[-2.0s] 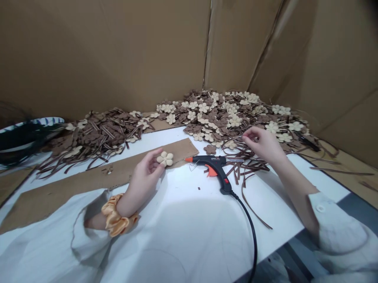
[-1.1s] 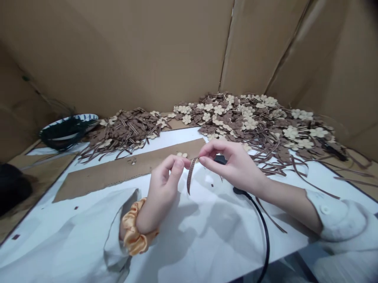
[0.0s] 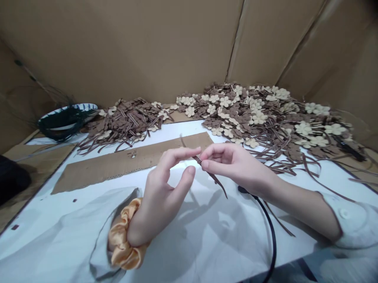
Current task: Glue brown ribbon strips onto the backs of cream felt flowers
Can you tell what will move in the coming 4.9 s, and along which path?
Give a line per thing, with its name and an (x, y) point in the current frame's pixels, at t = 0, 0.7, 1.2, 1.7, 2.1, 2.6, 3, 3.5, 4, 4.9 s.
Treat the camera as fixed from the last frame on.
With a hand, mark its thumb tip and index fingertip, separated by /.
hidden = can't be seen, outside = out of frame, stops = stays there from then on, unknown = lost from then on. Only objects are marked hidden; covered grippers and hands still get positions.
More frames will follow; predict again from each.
brown ribbon strip: (204, 165) (202, 171) (198, 172) (201, 175) (204, 173) (198, 171) (196, 168) (202, 176) (204, 174) (203, 171)
left hand: (192, 165)/(196, 153) (199, 166)/(200, 178) (194, 159)/(195, 173) (189, 158)/(192, 171) (193, 152)/(191, 165) (189, 153)/(186, 165) (187, 149)/(183, 158) (194, 160)/(191, 172) (193, 156)/(192, 168) (186, 149)/(187, 152)
right hand: (200, 166)/(201, 167) (198, 169)/(202, 163) (196, 175)/(195, 184) (194, 174)/(193, 183) (195, 171)/(195, 180) (195, 172)/(192, 181) (197, 175)/(190, 179) (195, 170)/(195, 178) (198, 168)/(200, 174) (197, 165)/(201, 168)

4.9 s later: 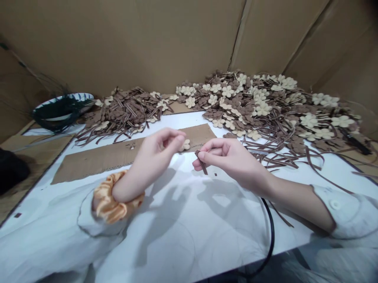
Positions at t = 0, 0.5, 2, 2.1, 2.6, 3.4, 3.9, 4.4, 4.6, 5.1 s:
cream felt flower: (185, 145) (183, 147) (188, 164) (188, 165) (190, 167) (191, 166) (190, 167) (189, 167) stops
brown ribbon strip: (203, 163) (199, 170) (203, 167) (204, 167) (200, 167) (199, 162) (198, 166) (196, 170) (195, 171) (200, 168)
left hand: (185, 140)/(186, 143) (178, 147)/(184, 142) (186, 163)/(185, 169) (186, 165)/(186, 171) (188, 168)/(189, 172) (189, 168)/(192, 170) (194, 170)/(190, 172) (193, 172)/(192, 174) (192, 174)/(192, 174) (190, 174)/(189, 176)
right hand: (196, 156)/(200, 160) (194, 169)/(197, 169) (198, 168)/(197, 173) (199, 168)/(197, 174) (199, 167)/(198, 172) (199, 167)/(206, 170) (198, 170)/(204, 173) (197, 169)/(201, 171) (196, 170)/(204, 171) (197, 174)/(200, 168)

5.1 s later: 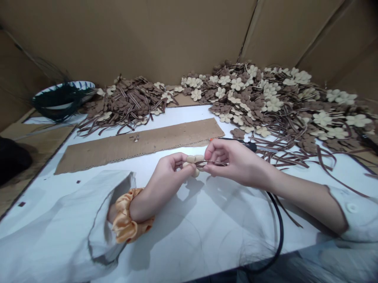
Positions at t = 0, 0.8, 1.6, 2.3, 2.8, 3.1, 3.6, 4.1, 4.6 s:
cream felt flower: (193, 164) (193, 165) (198, 159) (194, 162) (186, 159) (184, 156) (182, 153) (183, 153) (186, 153)
brown ribbon strip: (207, 164) (201, 161) (212, 154) (208, 156) (201, 151) (199, 146) (198, 144) (199, 143) (201, 139)
left hand: (196, 169)/(195, 171) (194, 170)/(197, 171) (202, 163)/(206, 162) (200, 164)/(195, 170) (192, 159)/(189, 166) (189, 156)/(185, 163) (187, 155)/(184, 159) (187, 154)/(186, 163) (190, 154)/(190, 164)
right hand: (204, 170)/(207, 163) (202, 160)/(204, 163) (200, 160)/(205, 163) (199, 162)/(205, 161) (204, 146)/(205, 151) (209, 139)/(208, 141) (214, 143)/(213, 137) (216, 138)/(214, 137) (215, 129)/(217, 128)

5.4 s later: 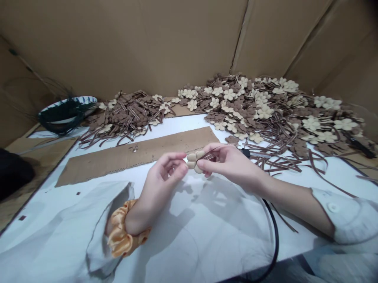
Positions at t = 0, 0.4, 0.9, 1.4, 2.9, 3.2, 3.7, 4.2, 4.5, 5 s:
cream felt flower: (197, 160) (202, 150) (201, 157) (196, 169) hidden hidden hidden hidden hidden hidden
brown ribbon strip: (211, 155) (219, 142) (215, 148) (218, 162) hidden hidden hidden hidden hidden hidden
black and orange hot glue gun: (244, 153) (244, 153) (244, 153) (244, 153) (235, 156) (240, 145) (252, 137) (247, 149) (240, 152) (239, 155)
cream felt flower: hidden hidden hidden hidden hidden hidden (189, 102) (192, 159) (193, 157) (195, 159)
left hand: (187, 164)/(186, 160) (142, 120)/(140, 121) (164, 144)/(160, 160) (190, 166)/(188, 171) (148, 59)/(143, 53) (192, 106)/(189, 103) (193, 109)/(192, 102) (204, 161)/(198, 155) (203, 161)/(196, 152) (202, 165)/(200, 152)
right hand: (196, 166)/(195, 162) (201, 153)/(202, 151) (199, 157)/(199, 160) (196, 172)/(198, 173) (235, 166)/(248, 170) (239, 156)/(247, 159) (247, 147)/(246, 152) (244, 157)/(250, 173) (236, 162)/(247, 185) (233, 164)/(245, 187)

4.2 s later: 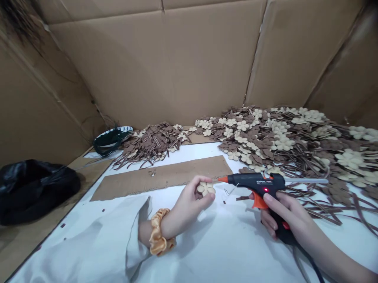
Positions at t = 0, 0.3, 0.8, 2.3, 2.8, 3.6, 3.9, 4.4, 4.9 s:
black and orange hot glue gun: (263, 186) (255, 189) (255, 192) (254, 194) (254, 195) (254, 201) (252, 201) (252, 175) (236, 169)
cream felt flower: (205, 189) (206, 187) (208, 189) (209, 191) (209, 190) (208, 191) (208, 191) (193, 172) (190, 170)
left hand: (217, 193)/(212, 184) (216, 193)/(210, 180) (215, 197)/(214, 181) (218, 197)/(216, 184) (218, 198)/(216, 184) (216, 198)/(215, 184) (214, 197)/(214, 183) (195, 179)/(195, 164) (190, 177)/(189, 164)
right hand: (260, 194)/(270, 215) (252, 200)/(267, 231) (248, 201)/(265, 233) (247, 205)/(264, 229) (247, 206)/(265, 230) (248, 214)/(252, 230) (247, 214)/(254, 230) (244, 186)/(253, 191) (229, 178)/(247, 189)

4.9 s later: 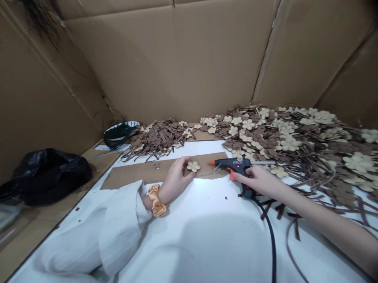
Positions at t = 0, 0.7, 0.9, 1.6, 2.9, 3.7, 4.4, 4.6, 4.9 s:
brown ribbon strip: hidden hidden hidden hidden (237, 162) (214, 198) (211, 194) stops
left hand: (193, 172)/(192, 160) (196, 168)/(190, 157) (194, 167)/(191, 157) (196, 172)/(193, 158) (190, 167)/(188, 179) (201, 193)/(202, 202) (208, 200)/(204, 210) (209, 200)/(205, 210) (212, 199)/(208, 207)
right hand: (231, 175)/(248, 186) (272, 149)/(285, 163) (293, 144)/(296, 152) (286, 150)/(285, 148) (237, 154)/(237, 155) (212, 192)/(208, 197) (209, 188)/(208, 186) (210, 186)/(208, 181) (212, 185)/(211, 175)

